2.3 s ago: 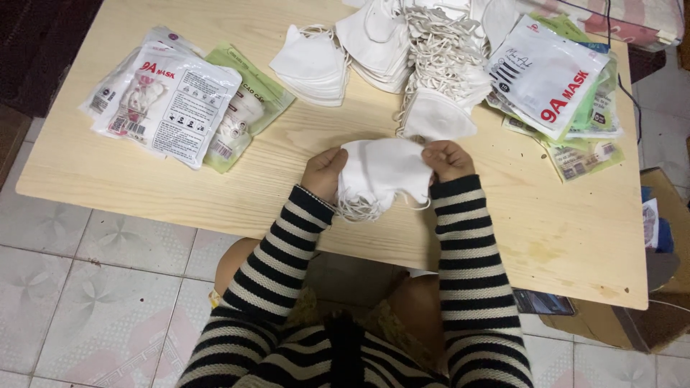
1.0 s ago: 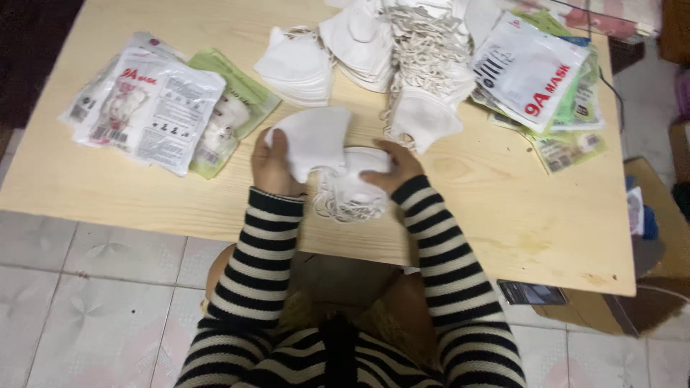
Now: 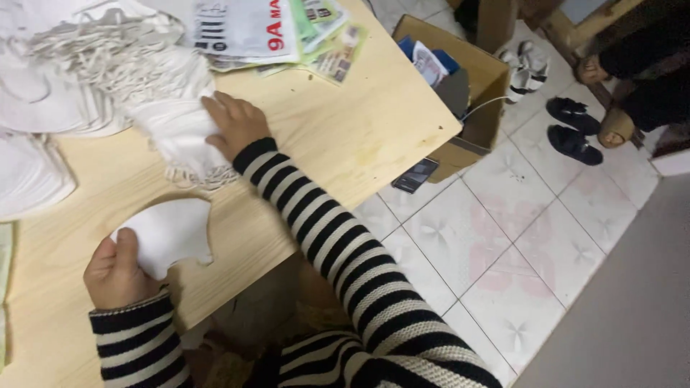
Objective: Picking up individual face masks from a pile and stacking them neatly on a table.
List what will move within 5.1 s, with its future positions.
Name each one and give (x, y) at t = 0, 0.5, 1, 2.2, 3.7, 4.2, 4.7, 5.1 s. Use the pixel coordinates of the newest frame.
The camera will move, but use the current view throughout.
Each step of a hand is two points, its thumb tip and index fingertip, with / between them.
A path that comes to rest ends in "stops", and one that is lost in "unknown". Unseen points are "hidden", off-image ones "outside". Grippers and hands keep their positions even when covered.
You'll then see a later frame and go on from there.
stack of white face masks: (185, 135) (184, 131) (185, 137) (143, 158) stops
bundle of white face masks: (167, 232) (170, 234) (172, 233) (188, 229) (178, 228) (185, 236) (183, 229) (182, 227)
white face mask: hidden hidden hidden hidden (197, 163) (194, 227) hidden hidden
left hand: (127, 228)/(138, 225) (127, 229)/(139, 232) (128, 229)/(141, 224) (143, 226)/(154, 222) (132, 223)/(141, 212) stops
right hand: (208, 138)/(204, 97) (208, 136)/(200, 102) (212, 131)/(206, 108) (178, 201)/(176, 191) (202, 146)/(204, 136) (179, 206)/(182, 198) (210, 150)/(208, 126) (218, 140)/(224, 136)

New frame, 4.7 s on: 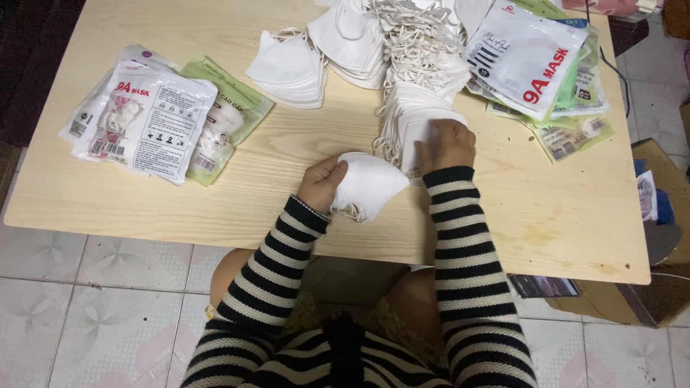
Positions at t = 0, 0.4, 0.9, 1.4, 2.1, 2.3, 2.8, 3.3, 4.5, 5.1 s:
white face mask: (423, 135) (421, 145) (379, 190) hidden hidden hidden hidden hidden hidden hidden
white face mask: hidden hidden hidden hidden (417, 143) (416, 137) (370, 180) hidden hidden hidden
left hand: (347, 161)/(356, 156) (343, 159)/(351, 154) (345, 158)/(353, 150) (352, 164)/(359, 156) (344, 159)/(350, 152) (339, 156)/(345, 149) (344, 157)/(351, 149) (346, 159)/(350, 147) (339, 156)/(343, 146) (337, 152)/(343, 143)
right hand: (421, 143)/(435, 125) (430, 140)/(437, 140) (381, 163)/(385, 154) (372, 157)/(377, 150) (437, 126)/(442, 124) (450, 124)/(455, 123) (381, 161)/(384, 155) (426, 136)/(450, 109) (433, 141)/(446, 125) (432, 134)/(446, 128)

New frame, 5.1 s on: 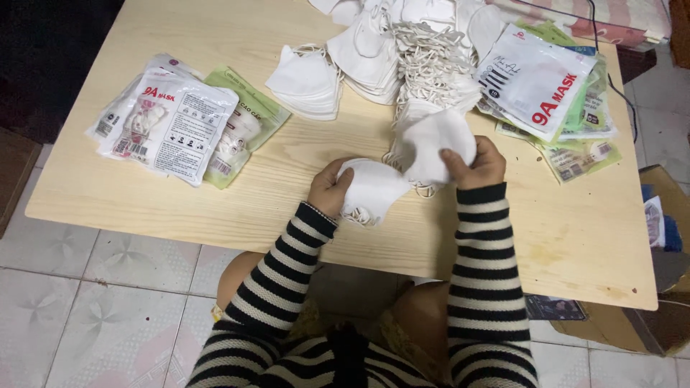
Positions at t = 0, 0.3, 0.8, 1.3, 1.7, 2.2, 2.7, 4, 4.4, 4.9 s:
white face mask: (437, 145) (381, 193) hidden hidden hidden hidden hidden hidden hidden hidden
white face mask: hidden hidden hidden (435, 143) (426, 146) (394, 178) (380, 177) hidden hidden hidden
left hand: (350, 163)/(356, 155) (352, 165)/(358, 157) (361, 172)/(366, 159) (357, 169)/(359, 154) (352, 166)/(355, 153) (352, 165)/(354, 153) (350, 161)/(357, 156) (359, 169)/(363, 155) (358, 172)/(371, 160) (352, 174)/(368, 165)
right hand: (443, 151)/(457, 145) (383, 175)/(390, 176) (395, 162)/(398, 158) (438, 156)/(470, 127) (452, 136)/(457, 134) (419, 159)/(424, 151) (399, 161)/(403, 155) (434, 155)/(453, 134) (436, 159)/(455, 145) (448, 147)/(453, 147)

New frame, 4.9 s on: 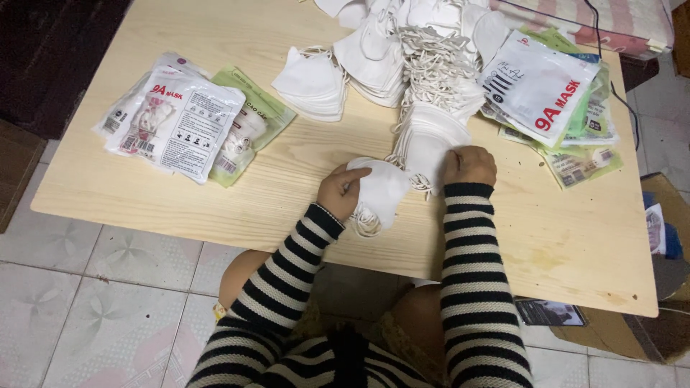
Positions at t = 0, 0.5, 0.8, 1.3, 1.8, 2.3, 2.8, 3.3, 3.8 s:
bundle of white face masks: (377, 192) (372, 192) (371, 199) (374, 196) (368, 203) (380, 206) (384, 202) (379, 201) (375, 197)
white face mask: (431, 153) (434, 146) (388, 189) hidden hidden hidden hidden hidden hidden
left hand: (357, 177)/(372, 169) (358, 171)/(363, 167) (358, 160)/(365, 166) (364, 172)/(365, 172) (360, 170)/(365, 177) (369, 178)/(375, 181) (371, 182)/(373, 179) (364, 179)/(367, 172) (358, 170)/(364, 163)
right hand: (452, 153)/(456, 152) (477, 143)/(483, 148) (413, 167)/(417, 163) (387, 173)/(397, 159) (377, 172)/(380, 184) (389, 179)/(391, 170) (432, 161)/(442, 143) (429, 162)/(445, 144) (433, 156)/(446, 148)

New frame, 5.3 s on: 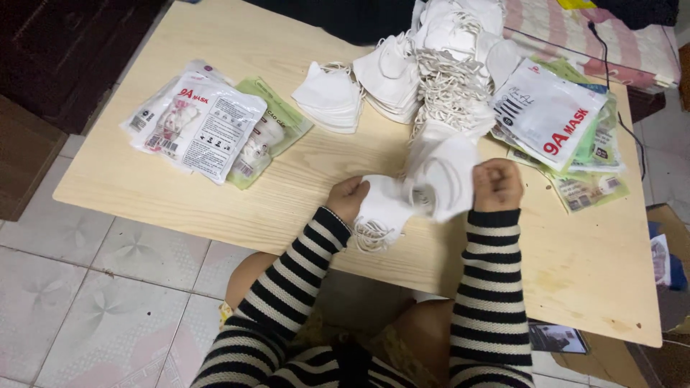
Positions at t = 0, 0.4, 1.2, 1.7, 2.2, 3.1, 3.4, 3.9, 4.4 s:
white face mask: (442, 176) (403, 199) (390, 201) (409, 195) hidden hidden hidden hidden hidden
white face mask: hidden hidden hidden hidden hidden (440, 164) (396, 203) hidden hidden
right hand: (483, 161)/(488, 162) (427, 177)/(430, 175) (409, 181)/(411, 180) (433, 172)/(432, 167) (432, 172)/(436, 164) (470, 160)/(479, 160) (409, 189)/(414, 180) (440, 178)/(459, 161) (465, 159)/(472, 161)

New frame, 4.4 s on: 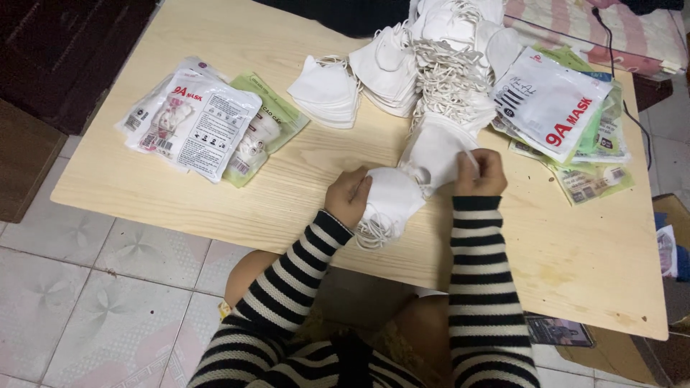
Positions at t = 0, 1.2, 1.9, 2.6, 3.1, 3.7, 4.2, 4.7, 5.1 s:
white face mask: hidden (431, 157) (395, 193) hidden hidden hidden hidden hidden hidden
white face mask: hidden hidden (432, 150) (432, 150) (423, 157) (399, 190) hidden hidden hidden
right hand: (464, 152)/(471, 154) (437, 173)/(460, 153) (412, 181)/(417, 178) (407, 184)/(410, 179) (436, 168)/(452, 161) (414, 182)/(417, 178) (436, 160)/(437, 155) (454, 161)/(478, 143) (465, 151)/(471, 154)

